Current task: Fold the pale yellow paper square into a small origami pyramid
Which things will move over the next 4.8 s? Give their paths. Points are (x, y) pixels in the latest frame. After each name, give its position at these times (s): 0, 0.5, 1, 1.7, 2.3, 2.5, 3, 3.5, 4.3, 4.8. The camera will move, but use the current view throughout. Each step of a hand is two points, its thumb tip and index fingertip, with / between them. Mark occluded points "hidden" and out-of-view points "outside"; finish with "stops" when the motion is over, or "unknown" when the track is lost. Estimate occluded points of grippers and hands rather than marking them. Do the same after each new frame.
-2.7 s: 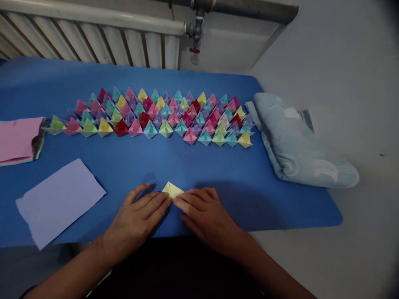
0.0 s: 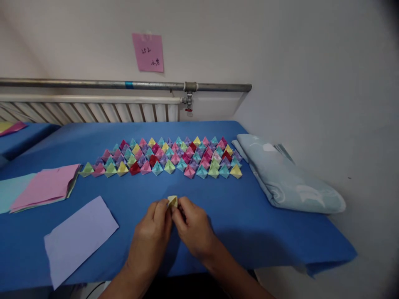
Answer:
pale yellow folded paper: (172, 202) (173, 199) (175, 203) (179, 211) (186, 212) (186, 211) (181, 216) (174, 217) (182, 239) (185, 222)
left hand: (170, 210)/(170, 203) (169, 201)/(171, 199) (169, 203)/(170, 198) (167, 215)/(172, 209) (177, 221)/(179, 208) (177, 221)/(179, 208) (171, 217)/(177, 215) (176, 220)/(172, 206) (178, 229)/(181, 220) (180, 214)/(181, 207)
right hand: (176, 206)/(174, 213) (178, 204)/(174, 209) (180, 204)/(174, 202) (192, 209)/(182, 204) (186, 207)/(182, 202) (186, 209)/(182, 203) (189, 212)/(181, 208) (188, 227)/(174, 227) (186, 220)/(181, 222) (196, 220)/(192, 214)

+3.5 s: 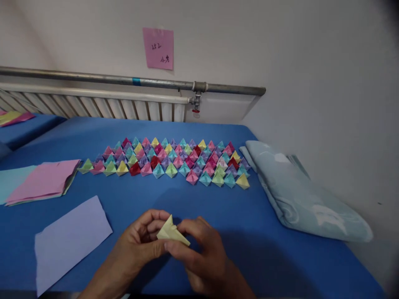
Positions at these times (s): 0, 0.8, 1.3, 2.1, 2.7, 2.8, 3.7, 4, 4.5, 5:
pale yellow folded paper: (171, 233) (178, 260) (183, 238) (199, 248) (196, 241) (200, 235) (190, 239) (189, 234) (189, 245) (179, 238)
left hand: (173, 238)/(170, 219) (174, 248)/(179, 235) (178, 229)/(180, 219) (185, 240)/(182, 241) (175, 226)/(181, 222) (176, 244)/(180, 213) (179, 241)/(187, 228) (179, 238)/(183, 223) (178, 246)/(188, 236) (176, 233)/(171, 218)
right hand: (186, 248)/(170, 247) (184, 236)/(179, 239) (196, 238)/(192, 232) (195, 241)/(192, 233) (201, 236)/(196, 231) (206, 233)/(201, 226) (193, 236)/(187, 223) (190, 231)/(186, 221) (193, 239)/(189, 225) (197, 257)/(186, 237)

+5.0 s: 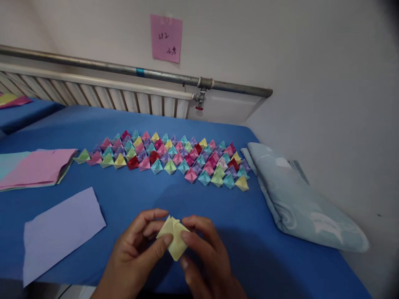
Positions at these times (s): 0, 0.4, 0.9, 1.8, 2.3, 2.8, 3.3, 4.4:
pale yellow folded paper: (175, 237) (178, 250) (180, 264) (185, 292) outside (180, 259) (181, 245) (172, 237)
left hand: (172, 231)/(167, 216) (175, 244)/(175, 235) (177, 250)/(177, 247) (180, 275)/(179, 267) (176, 285)/(172, 274) (172, 241)/(169, 237) (179, 243)/(176, 240) (171, 222)/(168, 223)
right hand: (192, 257)/(183, 237) (194, 253)/(183, 245) (198, 273)/(179, 248) (188, 249)/(184, 245) (192, 253)/(191, 243) (205, 254)/(202, 247) (186, 239)/(183, 246) (177, 242)/(178, 254)

